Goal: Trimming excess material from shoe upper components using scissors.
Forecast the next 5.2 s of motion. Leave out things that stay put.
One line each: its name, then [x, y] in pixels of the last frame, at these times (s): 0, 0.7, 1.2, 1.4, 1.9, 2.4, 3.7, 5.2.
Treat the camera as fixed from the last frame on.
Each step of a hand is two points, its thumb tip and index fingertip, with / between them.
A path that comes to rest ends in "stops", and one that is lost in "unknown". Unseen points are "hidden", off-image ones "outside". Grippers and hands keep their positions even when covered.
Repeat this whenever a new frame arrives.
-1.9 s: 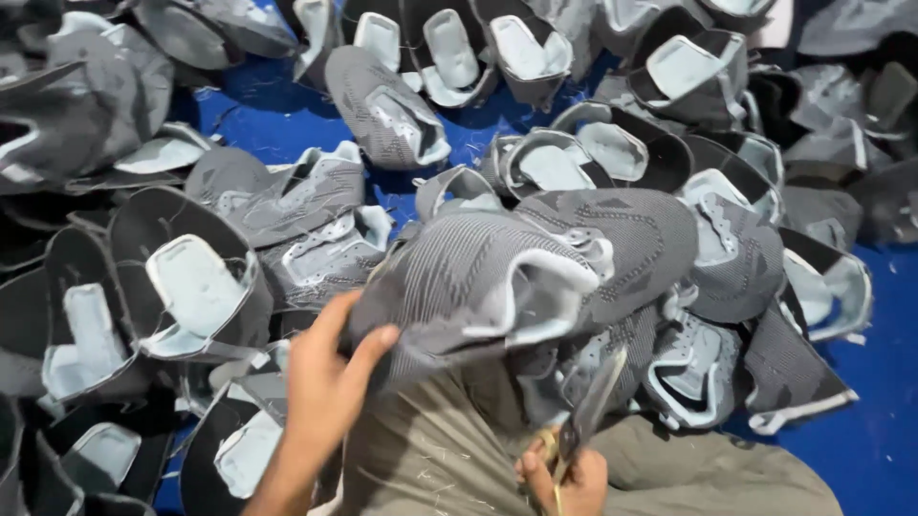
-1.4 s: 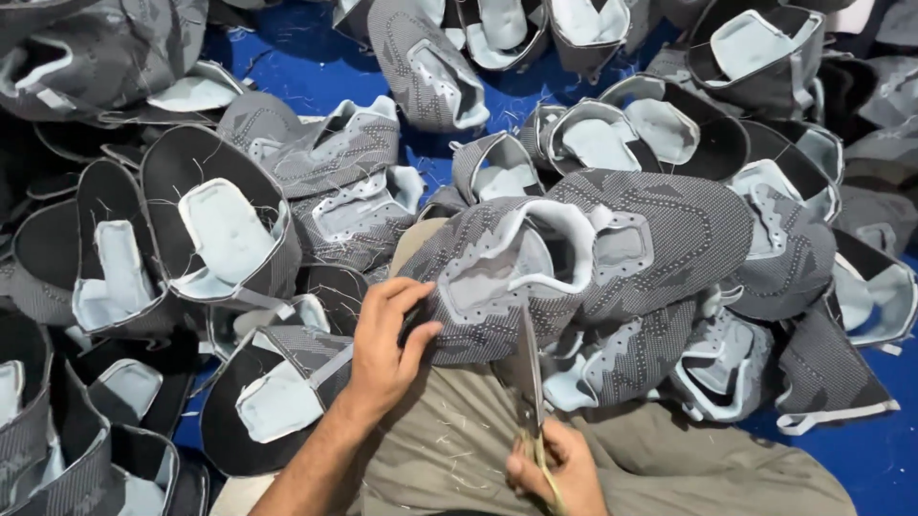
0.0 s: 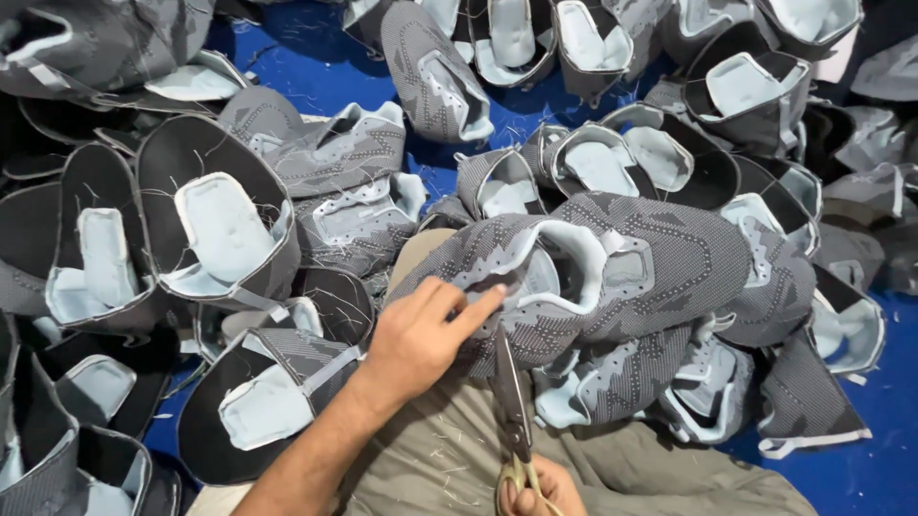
scissors with yellowish handles: [516, 430] [510, 411] [525, 443] [498, 442] [540, 434] [542, 364] [509, 412] [497, 394]
gray knit shoe upper: [502, 294] [498, 294] [491, 297] [507, 297] [448, 247] [435, 273] [503, 280] [500, 281]
left hand: [464, 319]/[495, 291] [486, 304]/[478, 293] [363, 281]/[377, 272] [422, 307]/[406, 278] [435, 312]/[429, 262] [404, 337]/[396, 280] [467, 323]/[458, 280] [447, 287]/[442, 284]
right hand: [524, 495]/[517, 497] [535, 467]/[502, 475] [514, 497]/[510, 482] outside/[496, 495] [509, 483]/[521, 458] [512, 397]/[536, 406] [488, 469]/[496, 463] [534, 416]/[502, 455]

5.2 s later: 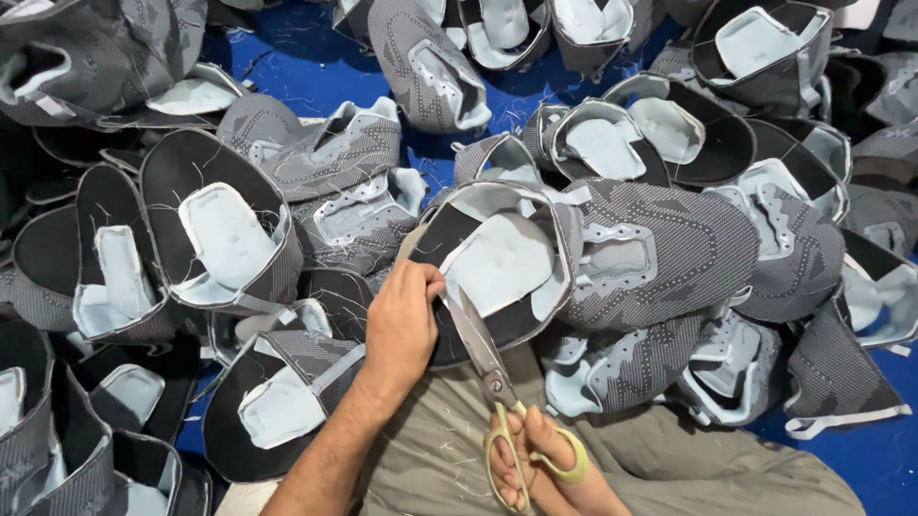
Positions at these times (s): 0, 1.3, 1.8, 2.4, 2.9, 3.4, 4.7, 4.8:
scissors with yellowish handles: [496, 387] [500, 379] [501, 355] [500, 371] [500, 348] [514, 401] [528, 360] [532, 360]
left hand: [438, 283]/[432, 280] [457, 257]/[449, 231] [461, 251]/[455, 244] [435, 237]/[437, 229] [461, 248]/[457, 241] [417, 240]/[410, 227] [496, 273]/[485, 269] [494, 274]/[485, 270]
right hand: [534, 408]/[504, 448] [475, 425]/[482, 432] [526, 385]/[497, 418] [536, 414]/[501, 443] [522, 375]/[500, 411] [522, 466]/[518, 462] [551, 386]/[528, 423] [547, 393]/[532, 425]

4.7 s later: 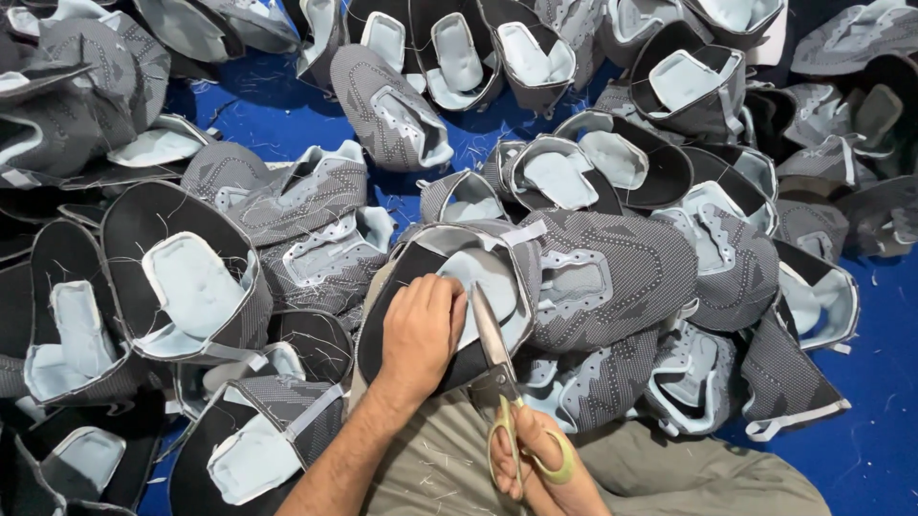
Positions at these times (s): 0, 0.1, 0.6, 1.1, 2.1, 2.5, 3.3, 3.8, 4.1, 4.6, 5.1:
scissors with yellowish handles: [503, 381] [507, 380] [505, 394] [486, 419] [512, 381] [502, 374] [500, 410] [496, 409] [497, 411] [499, 395] [509, 414]
left hand: [466, 298]/[455, 295] [465, 299]/[455, 296] [440, 288]/[434, 289] [485, 304]/[487, 284] [470, 290]/[458, 286] [469, 293]/[455, 287] [443, 290]/[436, 264] [359, 271]/[371, 285] [471, 290]/[463, 283] [455, 290]/[444, 284] [415, 275]/[407, 256]
right hand: [527, 405]/[507, 445] [524, 413]/[511, 446] [522, 427]/[507, 454] [494, 457]/[494, 484] [536, 415]/[513, 447] [527, 406]/[510, 440] [518, 448]/[509, 479] [508, 442]/[501, 471] [506, 451]/[502, 476] [537, 420]/[504, 459] [516, 464]/[506, 479]

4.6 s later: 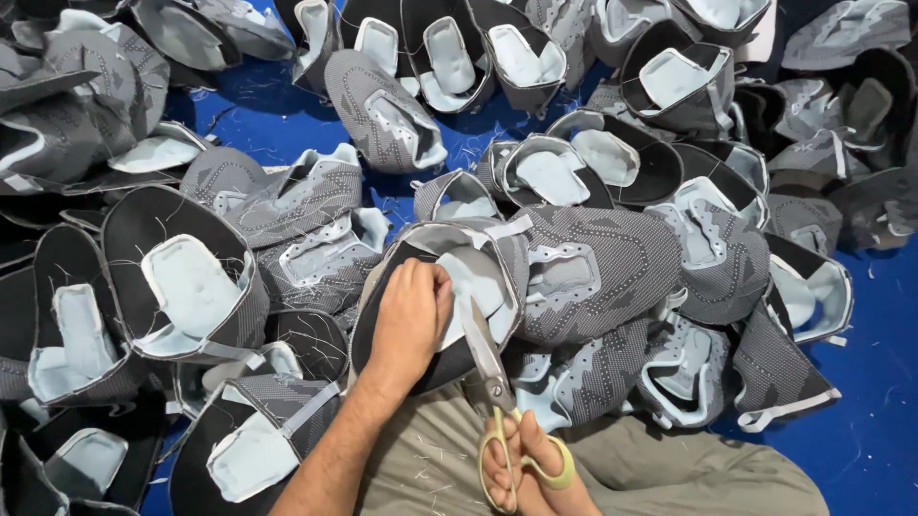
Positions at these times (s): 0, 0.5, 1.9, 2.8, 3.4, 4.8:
scissors with yellowish handles: [496, 391] [507, 410] [485, 467] [489, 431] [524, 428] [539, 421]
left hand: [450, 288]/[439, 281] [409, 273]/[401, 254] [398, 366]/[389, 359] [381, 312]/[387, 281] [414, 347]/[416, 334] [380, 295]/[358, 271]
right hand: [533, 416]/[502, 455] [514, 459]/[505, 475] [533, 515]/outside [525, 471]/[491, 491] [506, 478]/[508, 464] [512, 461]/[517, 461]

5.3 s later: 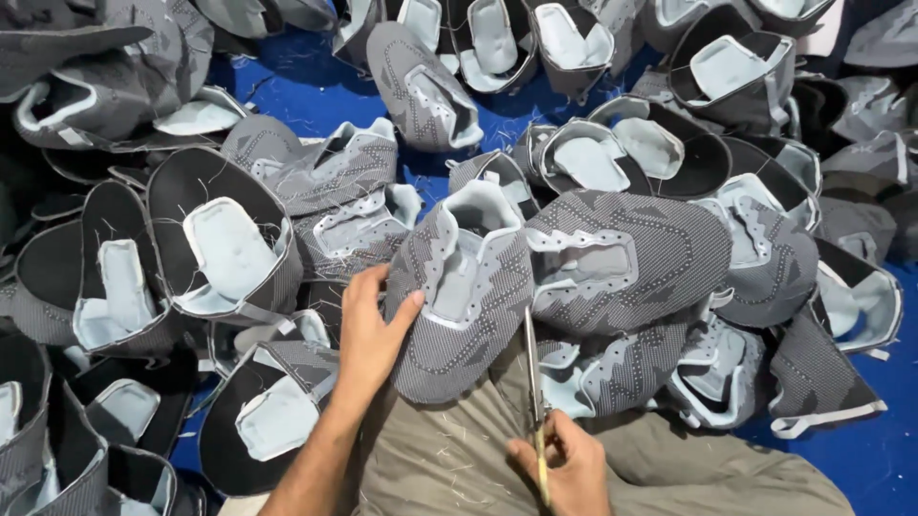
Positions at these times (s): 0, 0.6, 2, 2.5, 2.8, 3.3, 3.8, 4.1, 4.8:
scissors with yellowish handles: [536, 406] [573, 373] [562, 422] [574, 394] [557, 396] [550, 403] [539, 405] [528, 406] [519, 392]
gray knit shoe upper: [620, 262] [620, 262] [534, 305] [554, 312] [546, 318] [507, 285] [508, 276] stops
left hand: [418, 296]/[389, 266] [410, 291]/[377, 259] [499, 288]/[501, 229] [497, 311]/[482, 265] [483, 310]/[474, 277] [452, 292]/[453, 279] [485, 315]/[481, 278] [484, 290]/[474, 284] [476, 277]/[467, 273]
right hand: [514, 446]/[545, 450] [545, 402]/[561, 412] [542, 419]/[561, 405] [542, 421]/[556, 406] [530, 428]/[544, 401] [524, 434]/[529, 434] [578, 434]/[543, 466] [563, 432]/[534, 465] [567, 420]/[522, 453]

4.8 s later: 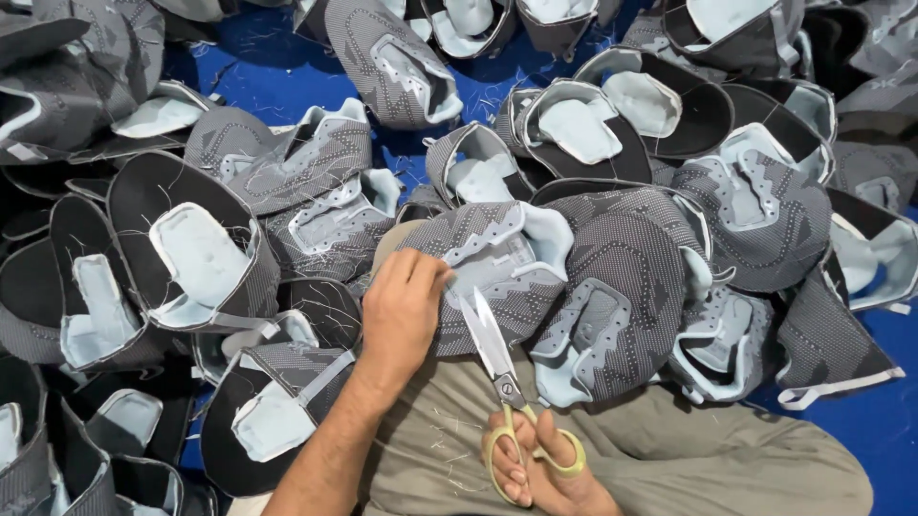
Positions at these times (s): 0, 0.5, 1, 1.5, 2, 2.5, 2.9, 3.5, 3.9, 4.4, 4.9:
scissors with yellowish handles: [506, 388] [497, 383] [488, 381] [524, 413] [536, 413] [593, 445] [529, 410] [508, 411] [507, 410] [489, 383] [482, 379]
gray knit shoe upper: [480, 275] [475, 278] [483, 279] [500, 316] [511, 321] [472, 233] [455, 273] [464, 275] [458, 275] [462, 269] [465, 275]
left hand: [449, 274]/[439, 271] [388, 261]/[394, 269] [428, 232]/[415, 229] [463, 314]/[448, 302] [467, 326]/[455, 332] [445, 350]/[432, 357] [422, 321]/[412, 310] [432, 302]/[429, 291] [419, 314]/[420, 305] [422, 288]/[418, 288] [401, 281]/[404, 288]
right hand: [556, 415]/[513, 450] [539, 417]/[508, 446] [509, 414]/[492, 438] [590, 455]/[526, 469] [588, 457]/[547, 471] [559, 499]/[569, 494] [554, 467]/[528, 475] [546, 439]/[511, 470] [540, 449]/[516, 477] [520, 407]/[509, 446] [526, 405]/[491, 436]

